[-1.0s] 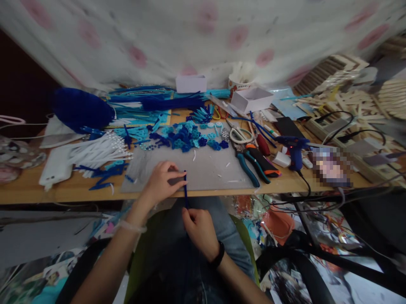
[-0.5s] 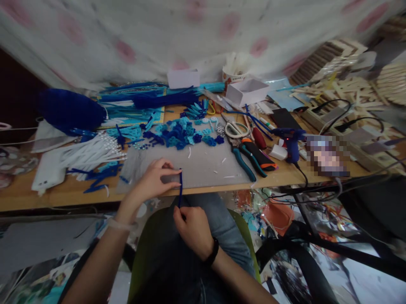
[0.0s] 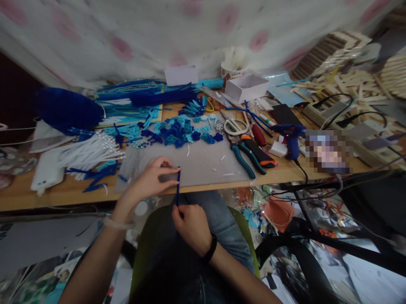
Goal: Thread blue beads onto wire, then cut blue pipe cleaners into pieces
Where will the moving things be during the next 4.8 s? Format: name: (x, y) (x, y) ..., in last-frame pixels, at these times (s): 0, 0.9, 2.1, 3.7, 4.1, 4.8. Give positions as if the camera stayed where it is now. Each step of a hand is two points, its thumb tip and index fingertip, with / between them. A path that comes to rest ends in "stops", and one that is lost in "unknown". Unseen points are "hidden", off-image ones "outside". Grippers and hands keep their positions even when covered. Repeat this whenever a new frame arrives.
long dark blue pipe cleaner: (178, 199) (179, 200) (180, 198) (182, 167) (177, 164) (172, 177)
left hand: (178, 182)/(181, 171) (179, 181)/(181, 172) (179, 181)/(181, 171) (176, 179)/(178, 169) (161, 180)/(169, 174) (158, 163)/(164, 161)
right hand: (175, 207)/(174, 222) (177, 207)/(177, 220) (178, 206)/(179, 223) (181, 150)/(175, 169) (194, 139)/(177, 143) (173, 191)/(177, 199)

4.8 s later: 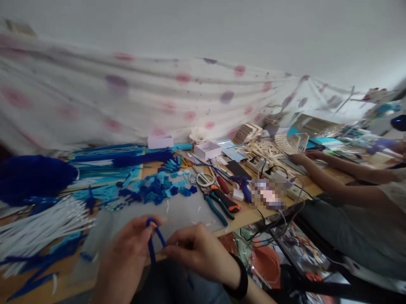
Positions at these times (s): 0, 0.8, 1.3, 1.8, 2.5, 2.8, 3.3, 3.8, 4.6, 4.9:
long dark blue pipe cleaner: (160, 236) (164, 234) (162, 236) (160, 235) (156, 232) (163, 229) (187, 235) (182, 230) (157, 246) (161, 240)
white-handled scissors: (204, 177) (204, 177) (201, 178) (207, 168) (204, 265) (204, 262) (201, 250) (197, 248) (193, 216) (184, 215)
left hand: (152, 224)/(153, 222) (153, 221)/(151, 230) (146, 228)/(148, 228) unknown
right hand: (160, 252)/(162, 262) (169, 249)/(166, 253) (202, 176)/(204, 174) (203, 172)/(207, 171) (256, 280)/(200, 296) (252, 270)/(196, 301) (227, 254)/(192, 278) (212, 249)/(187, 266) (200, 217)/(200, 215) (184, 210)/(181, 210)

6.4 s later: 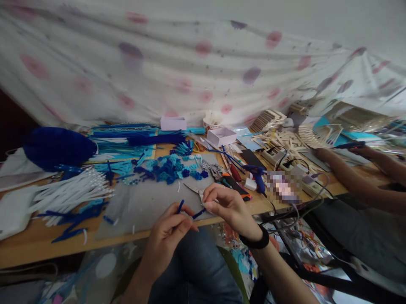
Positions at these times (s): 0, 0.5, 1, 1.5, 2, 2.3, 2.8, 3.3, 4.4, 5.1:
long dark blue pipe cleaner: (180, 208) (173, 208) (162, 204) (165, 206) (163, 203) (162, 205) (165, 206) (175, 215) (165, 222) (152, 222)
short dark blue pipe cleaner piece: (198, 215) (194, 209) (180, 202) (183, 205) (180, 201) (178, 202) (181, 202) (191, 215) (186, 218) (172, 209)
left hand: (191, 217)/(196, 231) (186, 215)/(193, 223) (175, 210)/(181, 216) (178, 213)/(182, 217) (173, 209)/(180, 216) (172, 213)/(177, 215) (174, 215)/(180, 217) (188, 221)/(196, 230) (179, 227)/(186, 238) (165, 223)/(171, 219)
right hand: (204, 202)/(208, 210) (213, 192)/(211, 194) (215, 190)/(218, 195) (216, 191)/(211, 189) (213, 213)/(205, 185) (215, 205)/(207, 196) (204, 204)/(202, 203) (196, 205)/(195, 207) (195, 201)/(193, 208) (171, 205)/(173, 206)

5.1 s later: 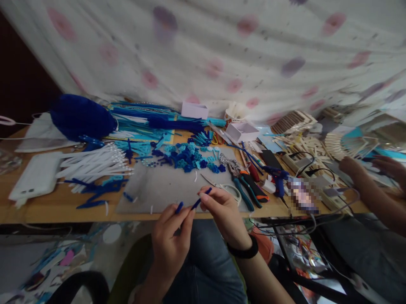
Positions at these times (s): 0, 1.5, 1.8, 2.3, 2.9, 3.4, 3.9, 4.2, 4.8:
long dark blue pipe cleaner: (178, 209) (175, 215) (169, 209) (176, 204) (176, 205) (176, 207) stops
short dark blue pipe cleaner piece: (200, 200) (190, 205) (191, 198) (187, 202) stops
left hand: (191, 212)/(197, 210) (184, 215)/(189, 214) (181, 213)/(183, 207) (186, 212)/(186, 205) (187, 209)/(187, 205) (189, 211)/(188, 207) stops
right hand: (201, 196)/(201, 197) (193, 194)/(195, 192) (191, 186)/(194, 183) (184, 192)/(189, 188) (190, 180)/(192, 182) (197, 188)/(190, 185) (197, 194)/(186, 192) stops

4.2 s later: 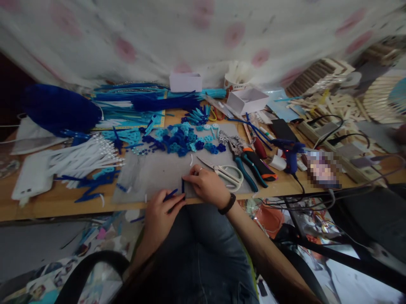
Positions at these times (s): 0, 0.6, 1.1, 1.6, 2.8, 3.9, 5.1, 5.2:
long dark blue pipe cleaner: (170, 195) (168, 195) (168, 196) (152, 182) (153, 214) (206, 190) (207, 196) (207, 197)
short dark blue pipe cleaner piece: (183, 186) (183, 186) (183, 186) (178, 179) (188, 179) (208, 183) (194, 180) (195, 181)
left hand: (183, 199)/(184, 194) (183, 200)/(184, 195) (180, 199)/(183, 196) (162, 189)/(166, 183) (185, 179)/(186, 184) (206, 190)/(204, 192) (203, 186)/(201, 174) (204, 187)/(202, 177)
right hand: (192, 181)/(182, 178) (193, 181)/(181, 178) (189, 189)/(181, 187) (193, 172)/(188, 170) (203, 183)/(200, 183) (206, 186)/(207, 185) (210, 196)/(210, 202) (211, 196)/(211, 201)

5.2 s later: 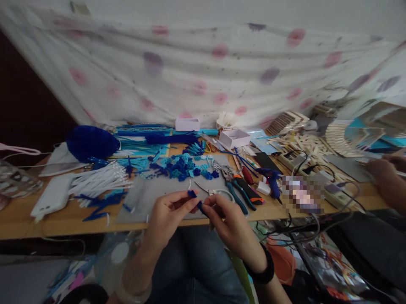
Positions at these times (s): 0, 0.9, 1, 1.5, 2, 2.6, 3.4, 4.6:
long dark blue pipe cleaner: (200, 207) (201, 196) (199, 196) (195, 201) (191, 170) (188, 158) (201, 162) (222, 176)
short dark blue pipe cleaner piece: (192, 194) (187, 190) (185, 192) (180, 201) (176, 196) (178, 191) (204, 196) (199, 201)
white-handled scissors: (214, 193) (214, 193) (214, 193) (214, 193) (214, 194) (226, 192) (219, 198) (220, 207)
left hand: (198, 198)/(197, 192) (196, 191)/(192, 192) (194, 193)/(191, 192) (195, 204)/(195, 205) (183, 193)/(179, 194) (185, 183)/(183, 183) (209, 185)/(206, 183) (208, 196)/(209, 194)
right hand: (203, 206)/(204, 212) (203, 202)/(202, 198) (204, 199)/(201, 199) (197, 201)/(196, 203) (223, 201)/(220, 198) (224, 209)/(226, 203) (203, 204)/(218, 192) (224, 232)/(217, 210)

